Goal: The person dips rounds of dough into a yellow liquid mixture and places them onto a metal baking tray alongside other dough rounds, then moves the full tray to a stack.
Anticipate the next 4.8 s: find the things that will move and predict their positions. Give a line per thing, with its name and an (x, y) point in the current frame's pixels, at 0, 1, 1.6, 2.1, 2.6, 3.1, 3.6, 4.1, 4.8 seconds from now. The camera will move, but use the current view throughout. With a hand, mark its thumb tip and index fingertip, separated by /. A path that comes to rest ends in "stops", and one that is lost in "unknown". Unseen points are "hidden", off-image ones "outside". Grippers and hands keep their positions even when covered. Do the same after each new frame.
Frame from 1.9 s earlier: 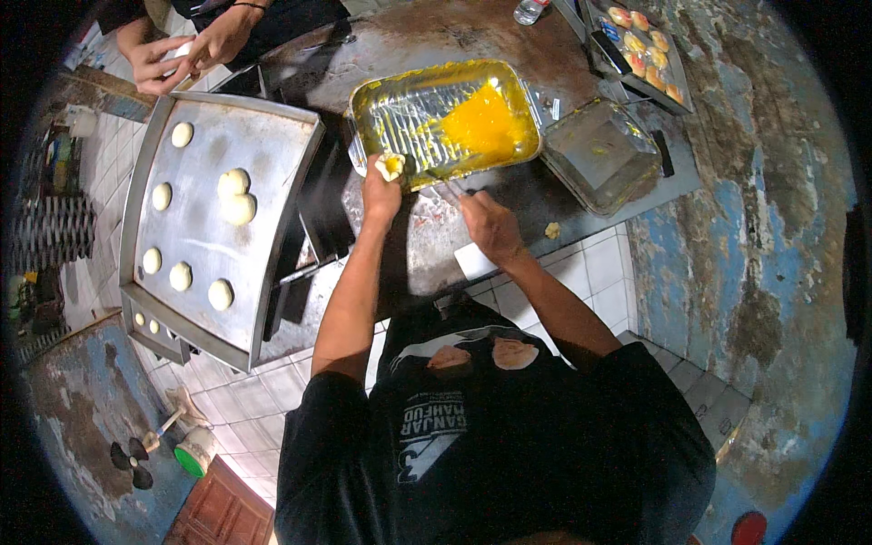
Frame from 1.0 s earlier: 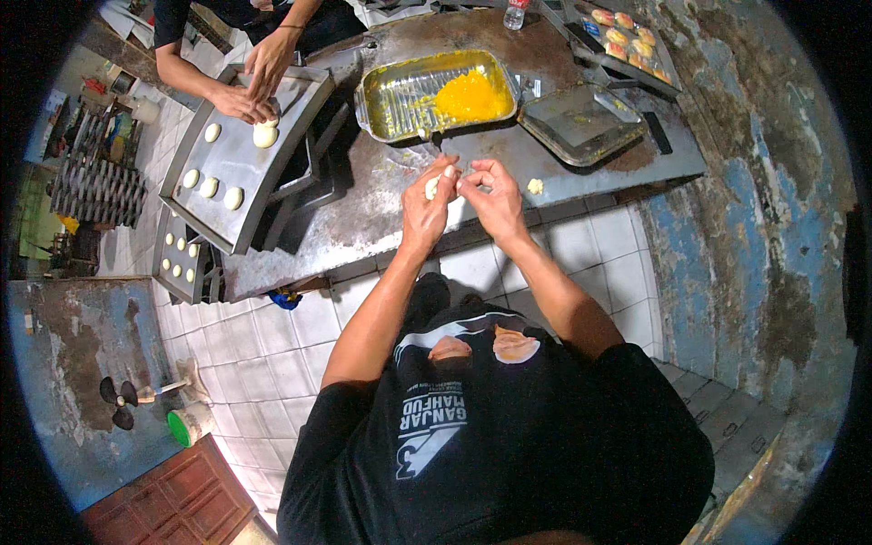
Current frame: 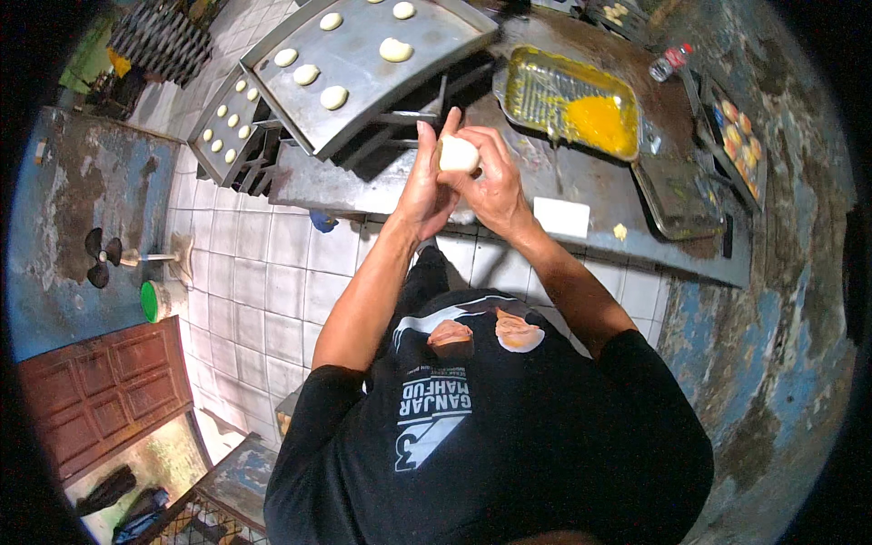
metal spoon: (556, 161) (556, 161) (556, 161) (556, 161) (556, 161) (556, 161) (555, 159) (584, 141) (552, 126)
pale dough round: (459, 155) (352, 44) stops
pale dough round: (395, 50) (395, 50) (394, 54) (432, 77) (574, 207) (604, 238) (522, 177) (531, 104) (548, 107)
left hand: (427, 127)/(463, 118) (275, 88)/(280, 78) (321, 73)/(328, 65) (422, 73)/(440, 72) (574, 175)/(570, 194) (574, 211)/(567, 203) (533, 200)/(532, 174) (540, 120)/(532, 89) (542, 117)/(541, 93)
right hand: (447, 160)/(460, 132) (340, 36)/(354, 29) (406, 54)/(433, 56) (439, 85)/(435, 63) (569, 213)/(573, 198) (608, 228)/(614, 211) (559, 175)/(563, 172) (589, 146)/(589, 150) (562, 146)/(563, 138)

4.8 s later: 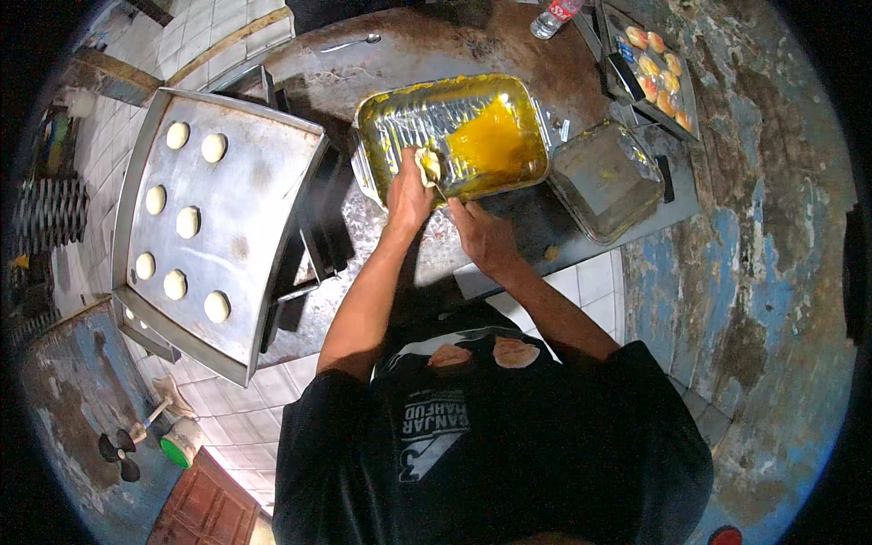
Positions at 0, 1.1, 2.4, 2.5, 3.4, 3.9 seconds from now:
metal spoon: (440, 192) (467, 229) stops
pale dough round: (428, 165) (524, 321) (280, 329) (262, 326) (229, 253) (229, 253)
left hand: (425, 179)/(412, 151) (542, 319)/(528, 278) (243, 352)/(249, 294) (222, 347)/(222, 294) (197, 374)/(186, 360) (205, 350)/(208, 347)
right hand: (460, 217)/(458, 205) (533, 296)/(534, 260) (261, 317)/(261, 326) (241, 312)/(246, 320) (222, 267)/(209, 245) (235, 309)/(248, 298)

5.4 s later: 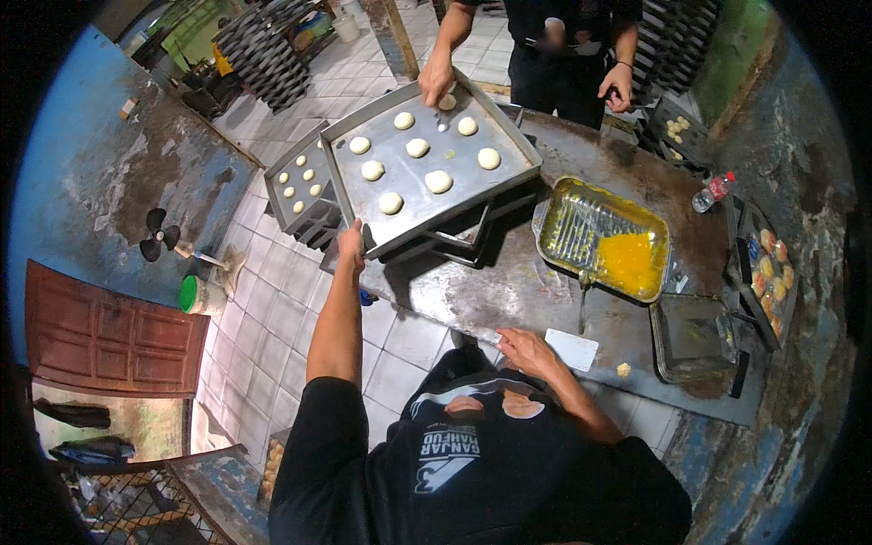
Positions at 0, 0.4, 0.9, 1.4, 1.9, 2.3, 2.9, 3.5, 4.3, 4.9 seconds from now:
metal baking tray: (425, 157) (382, 152) (283, 164) (305, 174) stops
pale dough round: (417, 147) (375, 148) (278, 161) (301, 170) stops
pale dough round: (437, 181) (398, 173) (294, 157) (316, 166) (312, 167) (312, 167) (329, 167) (325, 168) stops
left hand: (357, 218)/(362, 231) (324, 220)/(337, 225) (284, 208)/(290, 214) (314, 213)/(316, 228) (314, 368)/(318, 367) (287, 323)/(293, 327) (269, 330)/(276, 336) (265, 305)/(272, 311) (249, 242)/(252, 231) (263, 271)/(304, 268)
right hand: (500, 346)/(501, 331) (480, 324)/(480, 314) (415, 289)/(420, 278) (400, 287)/(407, 284) (331, 300)/(340, 308) (277, 234)/(279, 241) (332, 171)/(342, 162) (325, 166)/(334, 158) (298, 148)/(287, 149) (280, 262)/(314, 227)

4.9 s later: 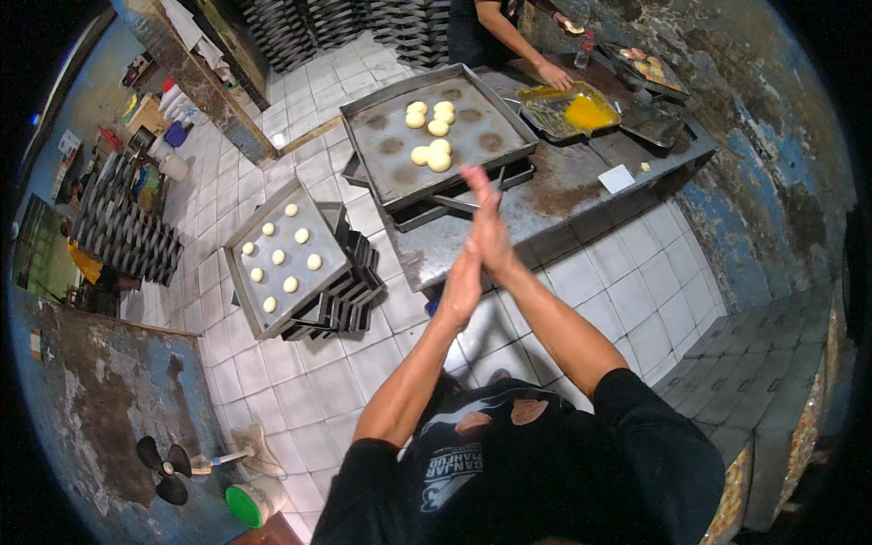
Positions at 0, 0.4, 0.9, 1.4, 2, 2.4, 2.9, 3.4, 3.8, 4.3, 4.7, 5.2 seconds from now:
metal spoon: hidden hidden (600, 152) (600, 152) (600, 152) (592, 149) (598, 128) (582, 118) (591, 134) (591, 147) stops
pale dough round: (440, 147) (440, 147) (450, 152) (544, 142) (594, 191) (584, 144) (568, 121) (562, 122) (556, 129) (604, 142) (624, 152) (623, 168)
left hand: (471, 240)/(485, 223) (417, 170)/(420, 161) (462, 178)/(442, 167) (531, 125)/(543, 134) (604, 195)/(594, 192) (603, 149)/(583, 127) (577, 121)/(562, 105) (573, 122)/(560, 114) (565, 133)/(556, 119) (621, 144)/(605, 133) (642, 138)/(636, 141) (643, 160)/(628, 154)
right hand: (499, 199)/(476, 169) (463, 168)/(447, 174) (449, 143)/(453, 147) (550, 139)/(548, 130) (610, 171)/(605, 166) (600, 160)/(602, 157) (603, 133)/(605, 136) (594, 120)/(592, 122) (604, 144)/(601, 138) (623, 139)/(617, 122) (638, 152)/(639, 137) (649, 152)/(644, 129)

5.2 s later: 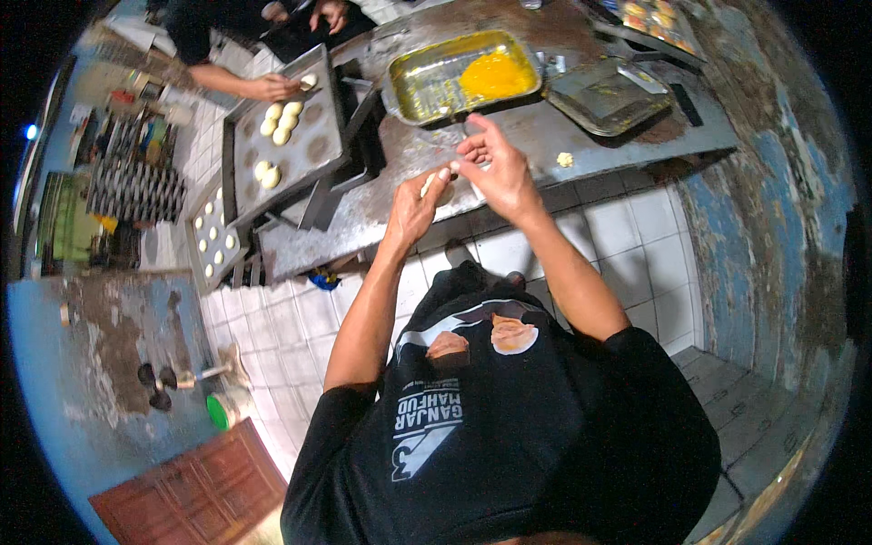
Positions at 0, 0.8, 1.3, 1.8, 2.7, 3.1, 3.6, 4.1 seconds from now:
metal spoon: (463, 128) (463, 128) (463, 128) (463, 128) (463, 128) (463, 128) (472, 108) (477, 97)
pale dough round: (432, 184) (318, 180) (313, 160) (309, 144) stops
pale dough round: (271, 177) (271, 177) (271, 177) (272, 176) (412, 195) (422, 186) (396, 102) (397, 81)
left hand: (451, 178)/(446, 163) (279, 167)/(300, 154) (245, 209)/(248, 199) (240, 210)/(244, 204) (396, 168)/(416, 176) (442, 204)/(441, 190) (415, 119)/(404, 100) (417, 94)/(406, 83)
right hand: (457, 168)/(461, 126) (295, 167)/(298, 175) (319, 158)/(316, 138) (283, 166)/(297, 158) (425, 185)/(427, 173) (430, 178)/(431, 173) (472, 117)/(476, 116) (477, 100)/(481, 106)

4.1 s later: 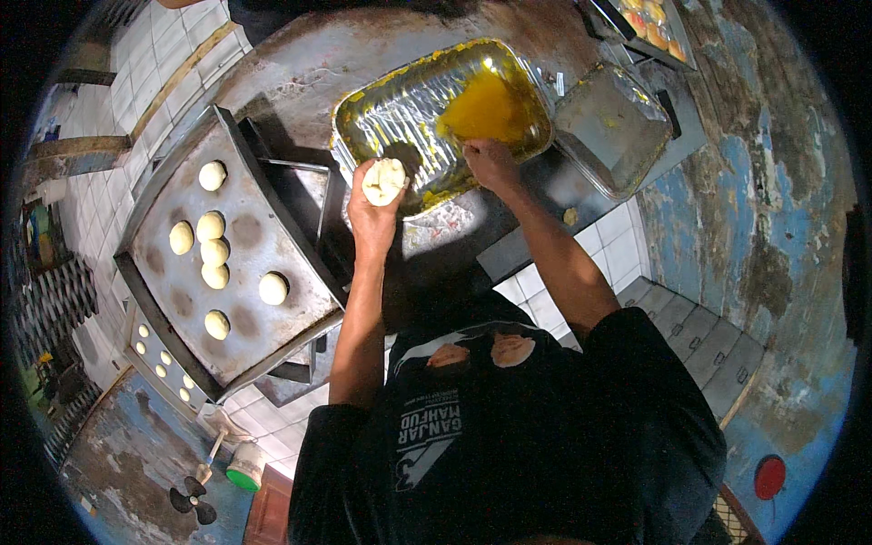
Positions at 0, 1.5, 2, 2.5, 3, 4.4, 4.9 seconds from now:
metal spoon: (459, 140) (460, 217) stops
pale dough round: (384, 181) (469, 270) (541, 356) (547, 377) (481, 410) hidden hidden
pale dough round: (217, 324) (217, 324) (217, 324) (217, 324) (217, 324) (217, 324) (230, 359)
left hand: (407, 182)/(381, 163) (484, 256)/(463, 232) (551, 323)/(540, 300) (557, 354)/(546, 333) (488, 381)/(458, 344) (236, 414)/(229, 400) (256, 419)/(251, 403)
right hand: (464, 150)/(467, 154) (473, 247)/(468, 214) (550, 323)/(558, 311) (542, 349)/(545, 309) (487, 394)/(473, 375) (222, 308)/(212, 269) (234, 357)/(229, 340)

